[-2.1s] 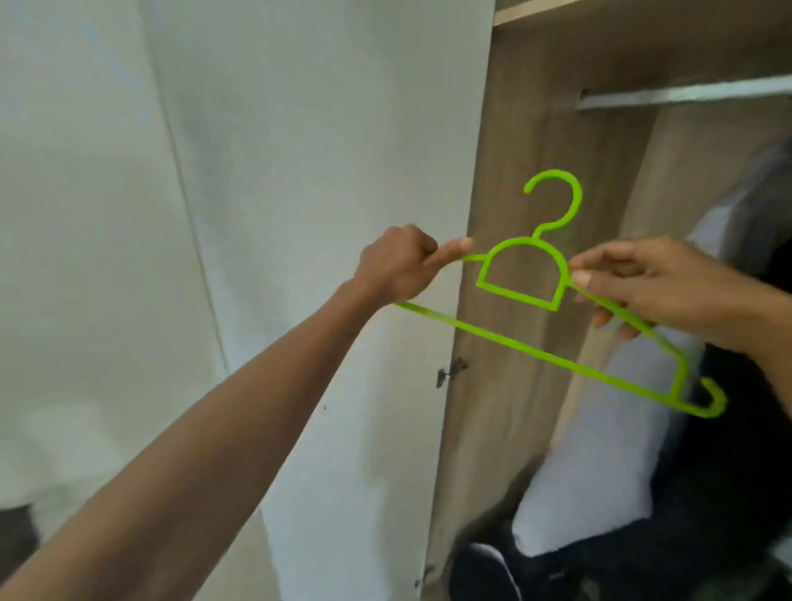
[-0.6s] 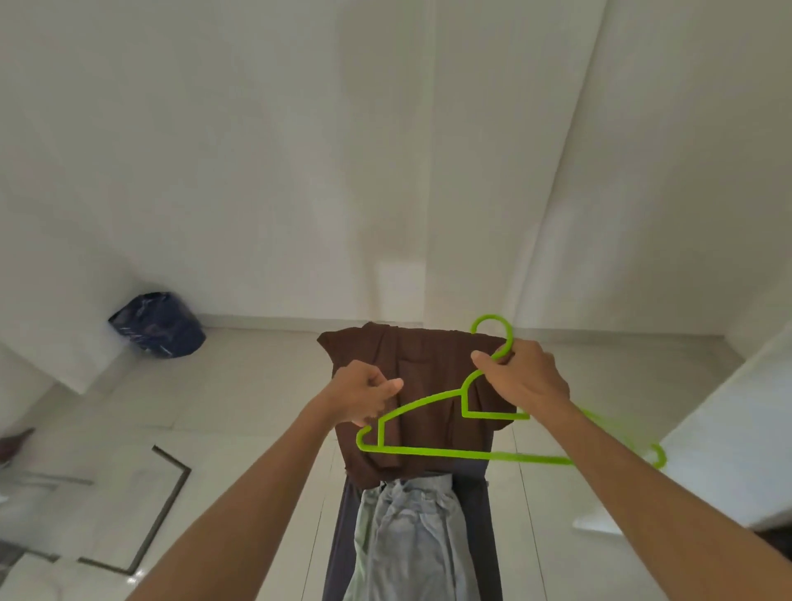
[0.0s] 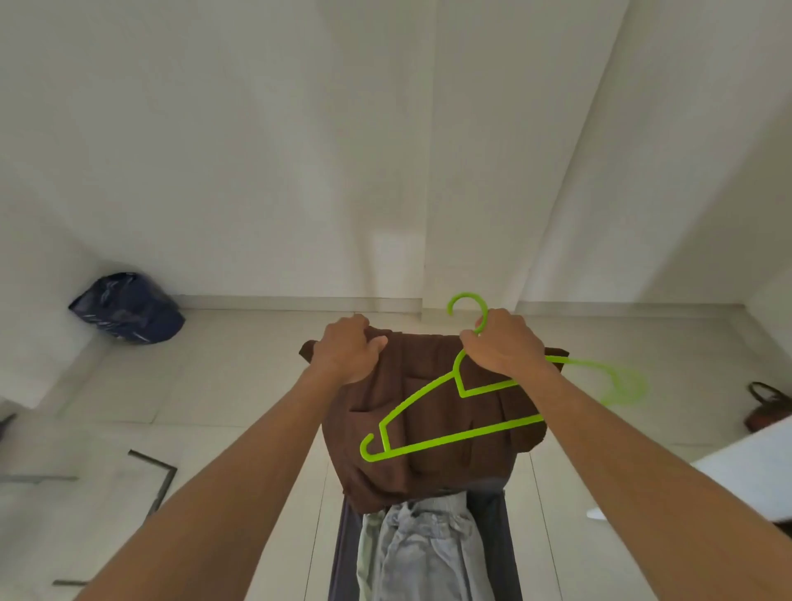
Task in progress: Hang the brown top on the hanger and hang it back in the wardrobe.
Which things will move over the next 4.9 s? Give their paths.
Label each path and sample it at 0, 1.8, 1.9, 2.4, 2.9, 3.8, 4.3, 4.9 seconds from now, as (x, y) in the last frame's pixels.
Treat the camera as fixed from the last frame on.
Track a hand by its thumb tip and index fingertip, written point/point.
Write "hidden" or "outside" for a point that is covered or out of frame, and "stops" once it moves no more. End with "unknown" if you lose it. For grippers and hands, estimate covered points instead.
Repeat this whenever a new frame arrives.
brown long-sleeved top: (427, 415) outside outside hidden hidden outside outside hidden
left hand: (384, 335)/(365, 324) (258, 486)/(345, 477) (246, 411)/(321, 426) unknown

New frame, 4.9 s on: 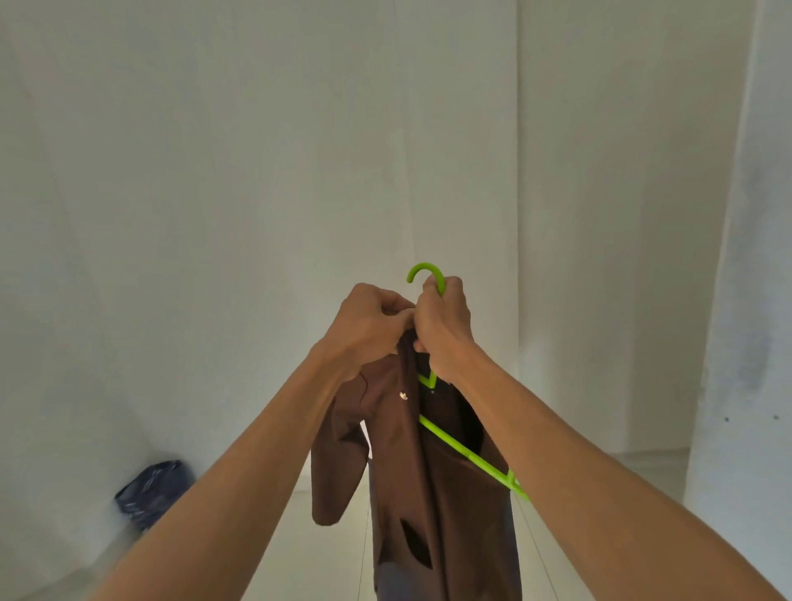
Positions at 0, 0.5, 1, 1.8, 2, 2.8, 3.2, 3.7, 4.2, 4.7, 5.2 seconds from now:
green plastic hanger: (428, 383) (436, 360) (408, 350) (339, 361) (347, 369) (386, 367) (429, 341) (423, 324) (415, 338) (451, 348) (460, 342)
brown long-sleeved top: (421, 477) (402, 468) (371, 468) (395, 502) (396, 502) (415, 492) (448, 487) (441, 470) (416, 480) (450, 493) (466, 497)
left hand: (414, 312)/(423, 319) (420, 299)/(395, 328) (376, 296)/(373, 323) (329, 336)/(322, 357) (344, 343)/(327, 361) (400, 310)/(373, 331) (345, 346)/(344, 352) (350, 309)/(354, 323) (342, 325)/(347, 332) (348, 318)/(356, 317) (341, 357)/(338, 346)
right hand: (436, 277)/(427, 285) (413, 258)/(421, 272) (428, 376)/(443, 389) (449, 352)/(444, 355) (467, 332)/(453, 338) (424, 340)/(438, 361) (494, 314)/(491, 328) (517, 346)/(531, 313) (514, 299)/(500, 282) (454, 240)/(443, 251) (456, 233)/(443, 244)

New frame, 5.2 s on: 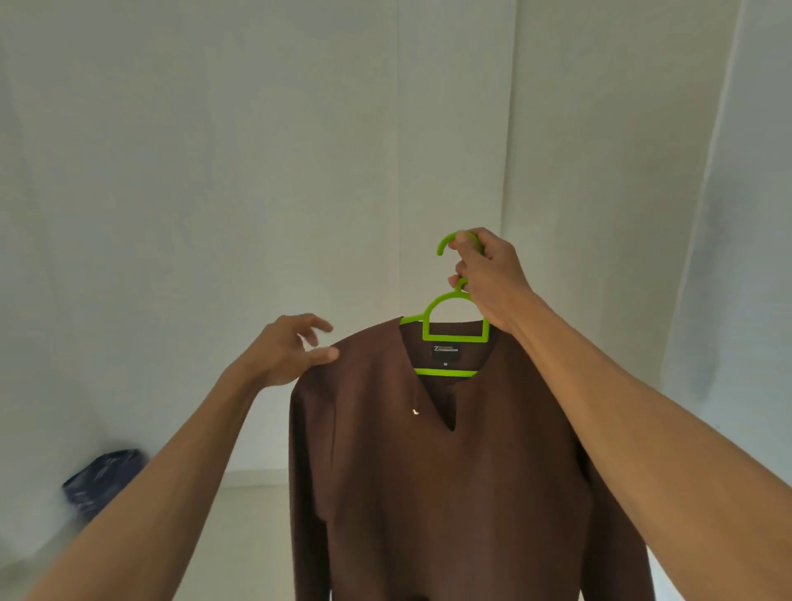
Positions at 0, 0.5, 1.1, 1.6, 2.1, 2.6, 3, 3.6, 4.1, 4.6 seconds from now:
green plastic hanger: (454, 338) (407, 331) (402, 335) (426, 326) (743, 371) outside outside outside outside outside
brown long-sleeved top: (452, 483) (405, 464) (395, 467) (432, 481) (663, 553) outside outside outside outside outside
left hand: (338, 345)/(335, 335) (353, 313)/(354, 323) (345, 314)/(348, 319) (378, 312)/(376, 319) (605, 330)/(601, 329) outside outside outside outside outside
right hand: (459, 235)/(446, 245) (483, 351)/(484, 310) (454, 344)/(464, 346) (522, 321)/(527, 330) outside outside outside outside outside outside

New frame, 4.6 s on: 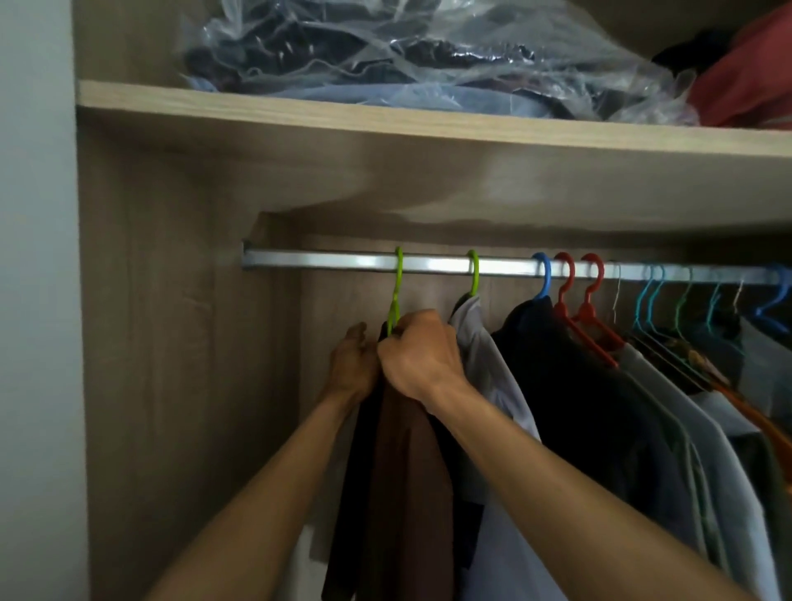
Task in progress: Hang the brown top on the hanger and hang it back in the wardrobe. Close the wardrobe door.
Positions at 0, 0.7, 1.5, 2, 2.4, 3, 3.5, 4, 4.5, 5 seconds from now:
brown long-sleeved top: (402, 489) (411, 510) outside stops
white wardrobe door with sticker: (40, 310) (40, 310) (40, 310) (40, 310) (40, 310) (40, 310) (40, 310) (40, 310) hidden outside
left hand: (380, 342)/(369, 330) (349, 290)/(333, 244) unknown
right hand: (387, 338)/(394, 339) (403, 362)/(397, 348) outside unknown

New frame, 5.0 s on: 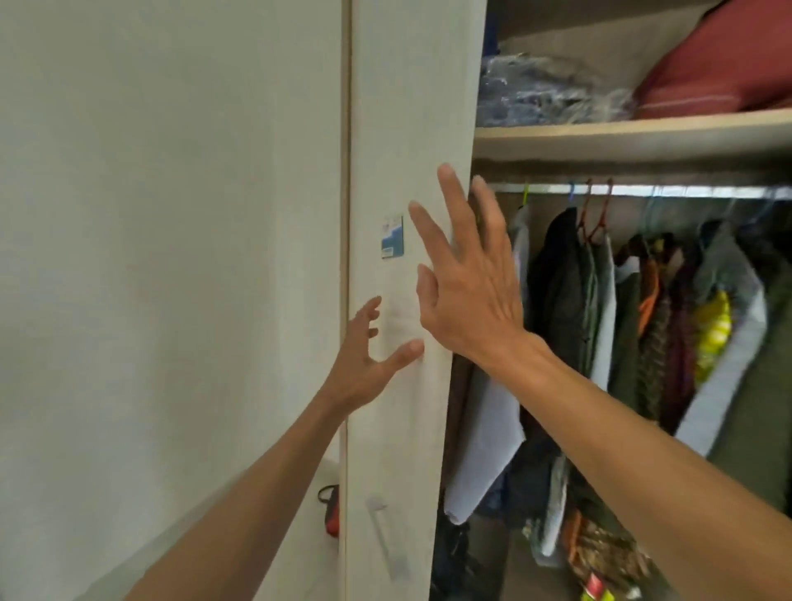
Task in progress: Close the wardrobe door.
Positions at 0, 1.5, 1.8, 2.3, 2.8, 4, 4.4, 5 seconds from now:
white wardrobe door with sticker: (402, 310) (505, 267) stops
mirrored wardrobe door: outside outside outside outside outside (715, 305) (718, 284) (718, 284)
left hand: (424, 339)/(385, 297) (698, 387)/(701, 336) outside unknown
right hand: (436, 268)/(425, 201) outside unknown

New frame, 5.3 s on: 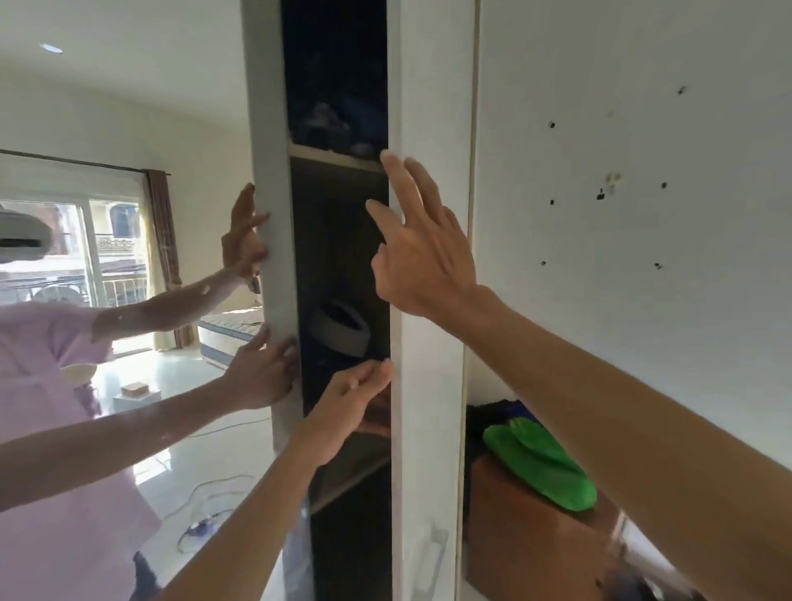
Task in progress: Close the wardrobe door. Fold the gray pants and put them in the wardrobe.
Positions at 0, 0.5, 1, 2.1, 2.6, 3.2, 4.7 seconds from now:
narrow plain white wardrobe door: (428, 328) (527, 297) (578, 276) (585, 282) (614, 357) hidden hidden
left hand: (394, 364)/(406, 372) (597, 384)/(536, 313) (662, 376)/(615, 290) (635, 361)/(625, 300) (494, 413)/(474, 356) unknown
right hand: (381, 248)/(377, 209) (604, 243)/(584, 186) (691, 245)/(707, 193) (681, 284)/(701, 241) (525, 323)/(525, 298) unknown

